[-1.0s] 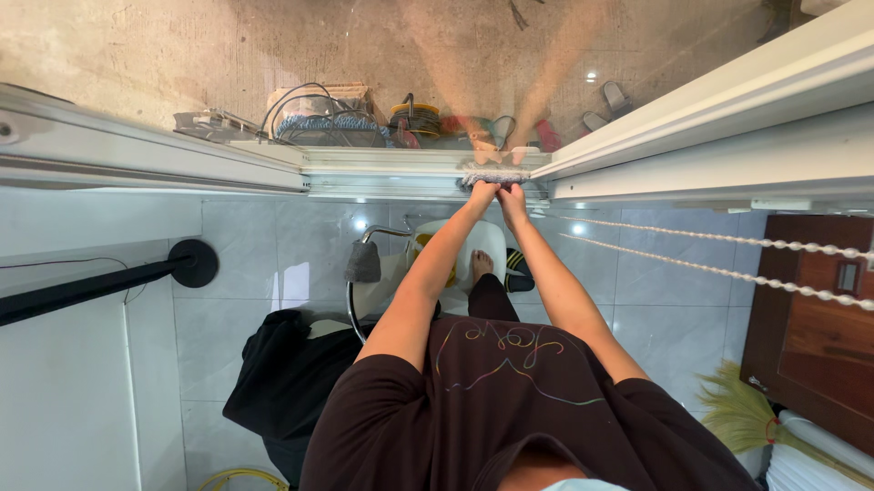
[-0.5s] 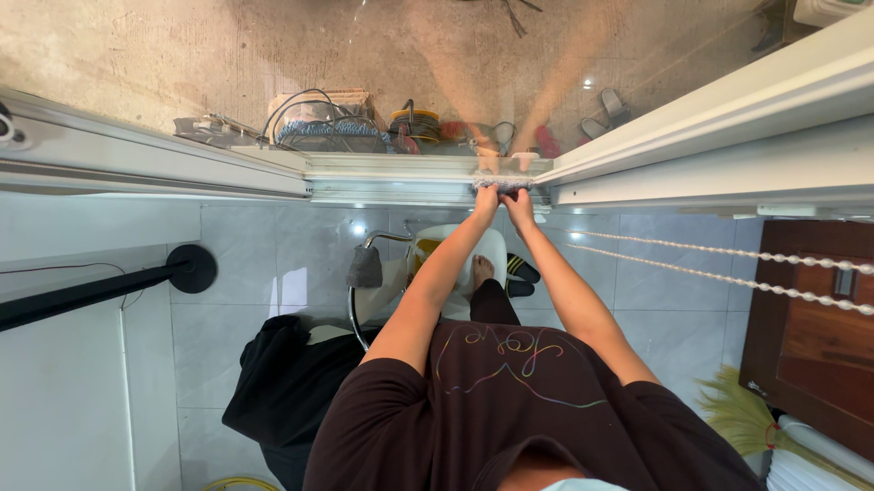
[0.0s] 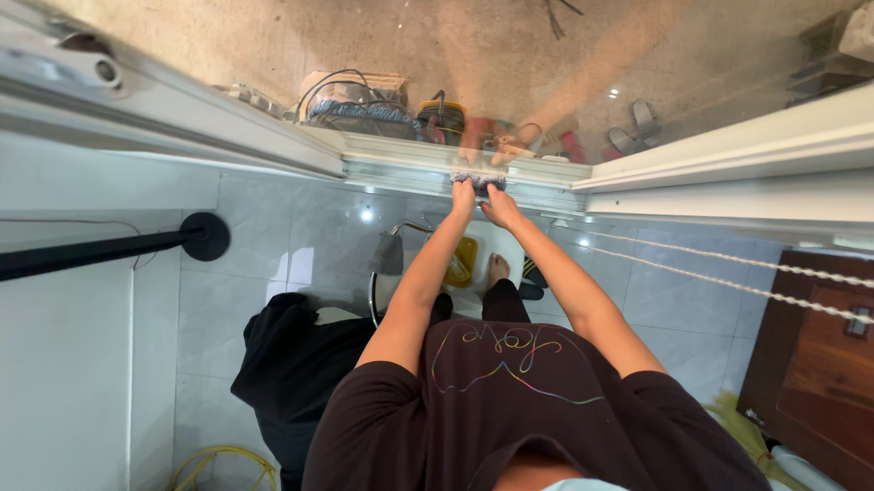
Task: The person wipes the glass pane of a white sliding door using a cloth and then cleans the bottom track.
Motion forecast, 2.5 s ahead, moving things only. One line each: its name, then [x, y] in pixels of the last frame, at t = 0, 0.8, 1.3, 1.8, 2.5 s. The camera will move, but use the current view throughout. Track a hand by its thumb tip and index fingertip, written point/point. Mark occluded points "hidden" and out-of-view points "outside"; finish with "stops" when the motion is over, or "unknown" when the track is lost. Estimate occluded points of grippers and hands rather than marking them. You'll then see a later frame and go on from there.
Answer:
gray fluffy cleaning cloth: [479, 181] [387, 172] [409, 176] [449, 191] [387, 177]
left hand: [474, 145]/[480, 150] [374, 135]/[377, 147] [404, 150]/[400, 153] [442, 167]/[436, 178] [380, 163]/[378, 169]
right hand: [474, 200]/[485, 187] [401, 202]/[397, 180] [427, 202]/[421, 190] [455, 214]/[462, 205] [356, 189]/[363, 174]

